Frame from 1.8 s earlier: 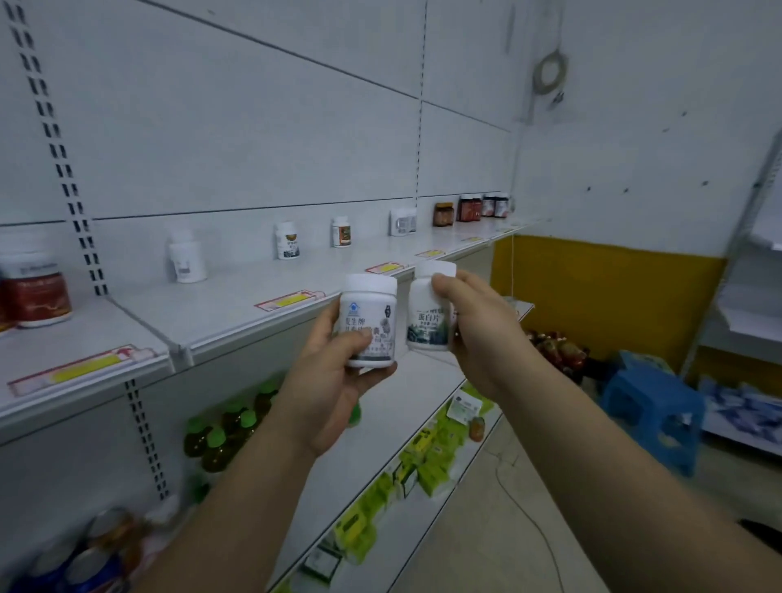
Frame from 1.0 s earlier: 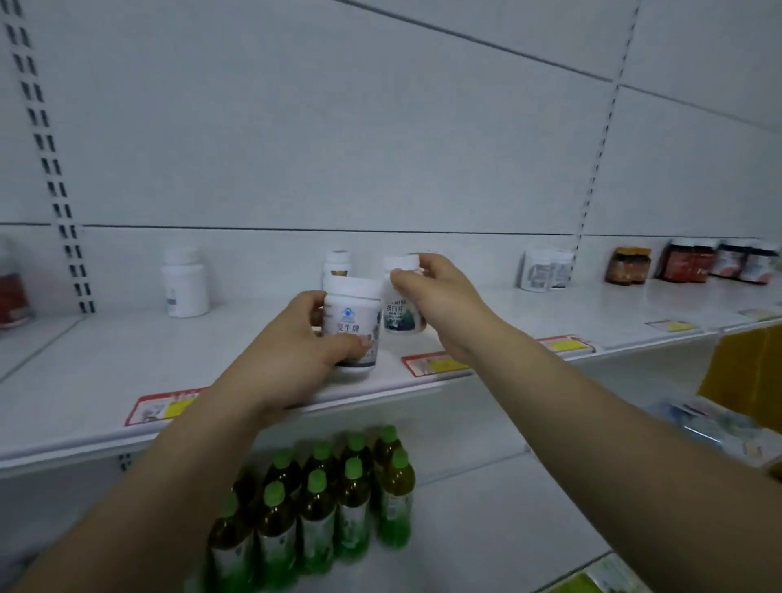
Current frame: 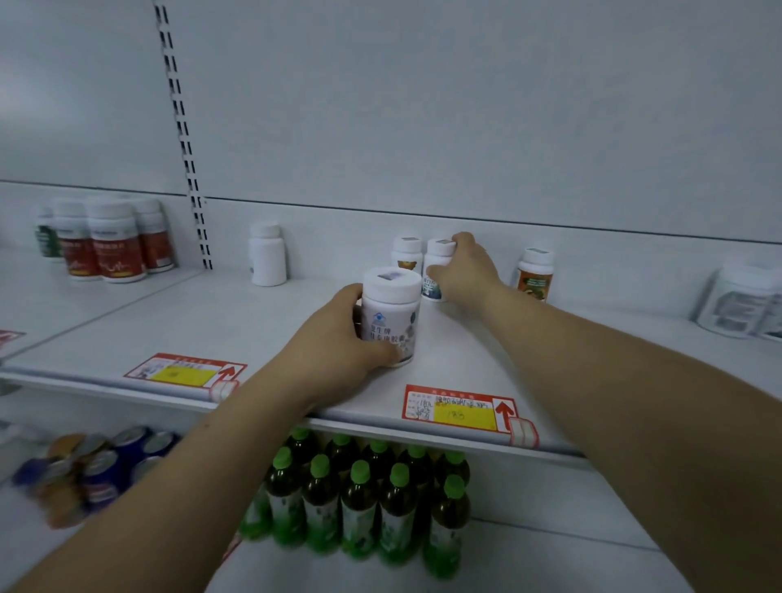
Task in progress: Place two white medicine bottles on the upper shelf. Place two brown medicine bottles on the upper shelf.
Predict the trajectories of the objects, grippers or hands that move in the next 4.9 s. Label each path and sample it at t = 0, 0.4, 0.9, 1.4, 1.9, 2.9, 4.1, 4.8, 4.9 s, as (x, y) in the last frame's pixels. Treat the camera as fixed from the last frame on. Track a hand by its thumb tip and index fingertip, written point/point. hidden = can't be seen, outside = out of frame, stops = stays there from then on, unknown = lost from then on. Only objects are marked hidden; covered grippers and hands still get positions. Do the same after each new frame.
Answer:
white medicine bottle with blue logo: (390, 315) (394, 314) (523, 301) outside outside hidden hidden hidden hidden
left hand: (405, 348)/(386, 289) (405, 345)/(390, 305) (538, 336)/(507, 293) outside outside/(765, 371) (729, 377)/(659, 324) outside outside outside
right hand: (432, 267)/(451, 245) (445, 218)/(443, 234) (530, 270)/(540, 251) outside outside (728, 279)/(721, 229) outside outside outside

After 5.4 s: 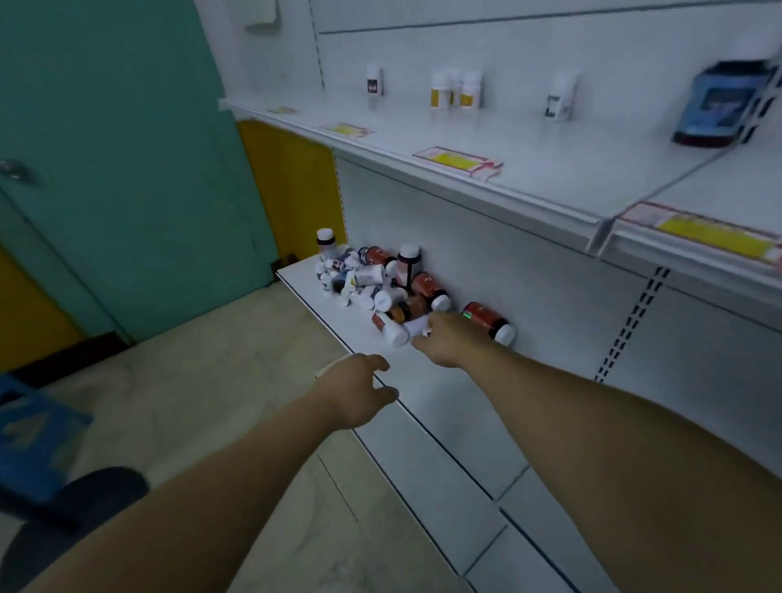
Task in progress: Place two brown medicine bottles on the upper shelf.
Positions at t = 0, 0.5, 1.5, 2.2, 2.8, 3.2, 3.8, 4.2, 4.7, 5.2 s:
white medicine bottle with blue logo: hidden (381, 284) (384, 278) (384, 262) (470, 431) hidden hidden hidden hidden hidden
brown medicine bottle with gold cap: (409, 309) (409, 309) (405, 289) (431, 306) outside hidden hidden hidden hidden hidden
left hand: (398, 385)/(389, 360) (369, 307)/(374, 285) (382, 283)/(389, 272) (373, 268)/(399, 253) (437, 431)/(539, 436) unknown
right hand: (411, 335)/(429, 331) (398, 302)/(414, 295) (393, 290)/(404, 276) (441, 287)/(469, 270) outside unknown

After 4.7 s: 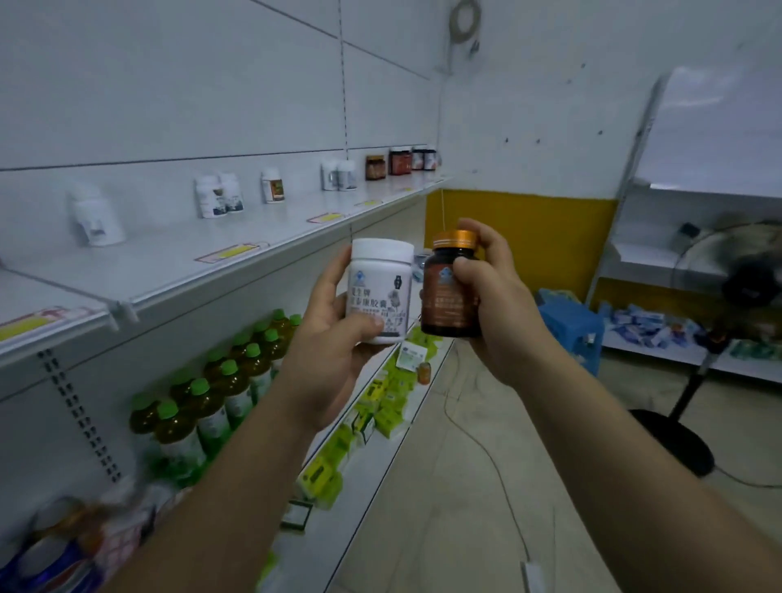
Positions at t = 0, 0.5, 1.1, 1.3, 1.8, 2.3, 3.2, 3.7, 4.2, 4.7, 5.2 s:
white medicine bottle with blue logo: (379, 291) (401, 215) (379, 181) (379, 181) (413, 175) (392, 171) (363, 176) (360, 174) stops
brown medicine bottle with gold cap: (451, 285) (441, 196) (403, 181) (400, 180) (426, 172) (398, 166) (378, 171) (378, 172) (396, 169) (394, 169) (388, 167)
left hand: (378, 326)/(365, 248) (405, 235)/(383, 186) (384, 193)/(365, 164) (386, 193)/(364, 163) (417, 177)/(408, 164) (400, 176)/(383, 155) (365, 177)/(352, 160) (362, 174)/(349, 159) (406, 177)/(388, 171) (416, 181)/(396, 181) (416, 181)/(396, 181)
right hand: (450, 260)/(457, 215) (439, 183)/(439, 153) (400, 173)/(399, 155) (397, 172)/(395, 157) (423, 164)/(421, 152) (396, 160)/(393, 149) (379, 169)/(370, 156) (378, 169)/(369, 156) (394, 166)/(387, 152) stops

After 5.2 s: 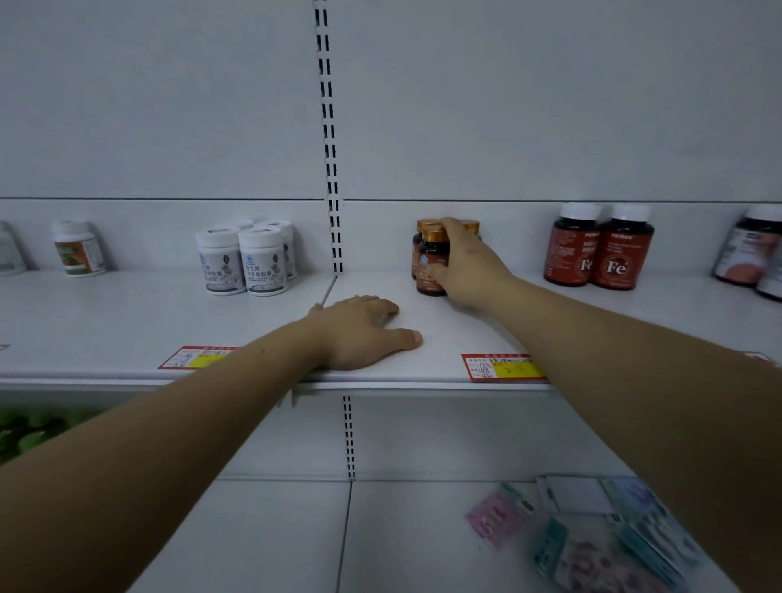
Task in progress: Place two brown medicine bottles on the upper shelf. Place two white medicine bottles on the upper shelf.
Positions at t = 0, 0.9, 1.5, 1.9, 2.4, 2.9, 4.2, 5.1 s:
left hand: (422, 331)/(399, 304) outside outside outside outside outside outside outside
right hand: (429, 264)/(436, 222) outside outside outside outside outside outside outside

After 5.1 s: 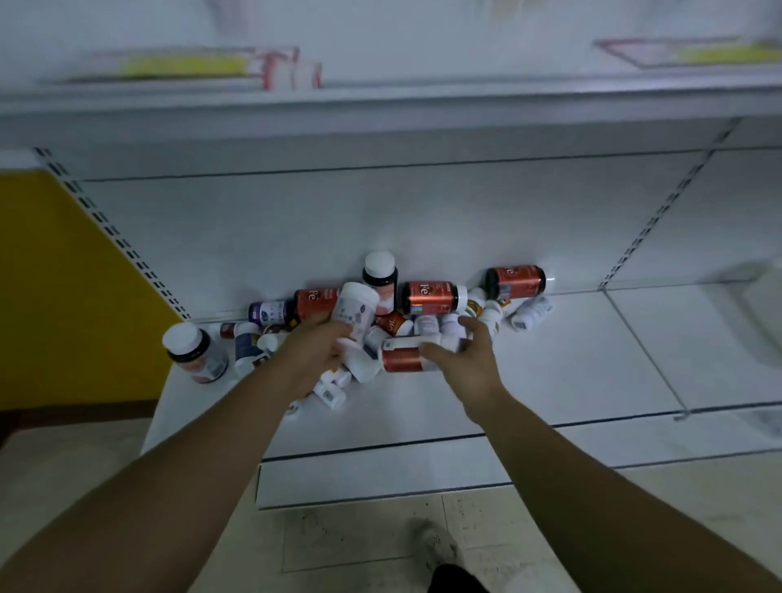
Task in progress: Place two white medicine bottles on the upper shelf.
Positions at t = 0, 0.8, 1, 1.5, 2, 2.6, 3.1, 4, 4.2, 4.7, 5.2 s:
white medicine bottle with blue logo: (353, 312) (638, 387) outside hidden hidden outside outside outside outside outside outside
white bottle with red label: (418, 353) (692, 371) outside hidden hidden outside outside outside outside outside outside
left hand: (349, 326)/(356, 321) (573, 398)/(609, 321) outside unknown
right hand: (422, 343)/(452, 317) outside/(778, 299) outside unknown

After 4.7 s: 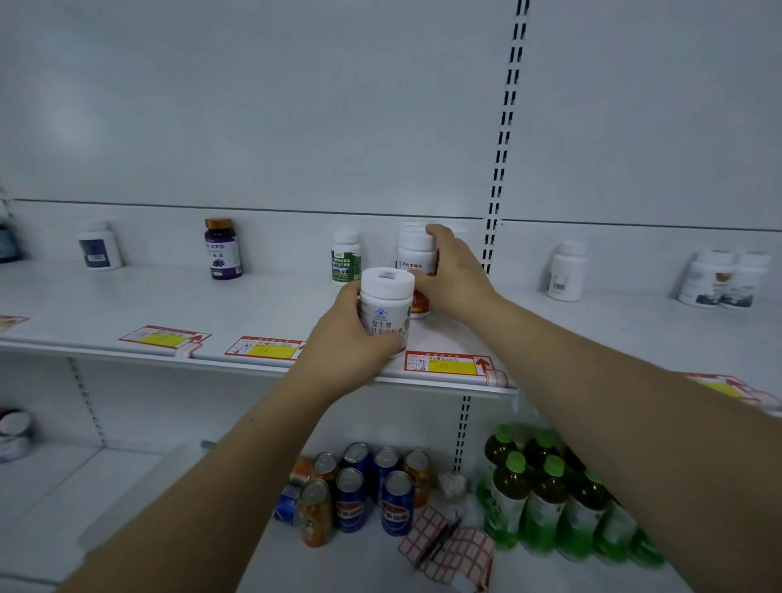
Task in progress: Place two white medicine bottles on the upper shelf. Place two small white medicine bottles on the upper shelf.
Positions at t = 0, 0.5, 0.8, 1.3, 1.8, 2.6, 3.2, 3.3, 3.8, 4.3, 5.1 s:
white medicine bottle with blue logo: (386, 309) (384, 304) (426, 293) (759, 306) outside outside outside outside outside outside hidden
left hand: (403, 332)/(378, 277) (404, 322)/(375, 277) (443, 320)/(420, 268) (780, 352)/(725, 299) outside outside outside outside outside outside outside
right hand: (403, 269)/(425, 225) (427, 237)/(435, 217) (424, 255)/(433, 241) (764, 253)/(751, 252) outside outside outside outside outside outside outside

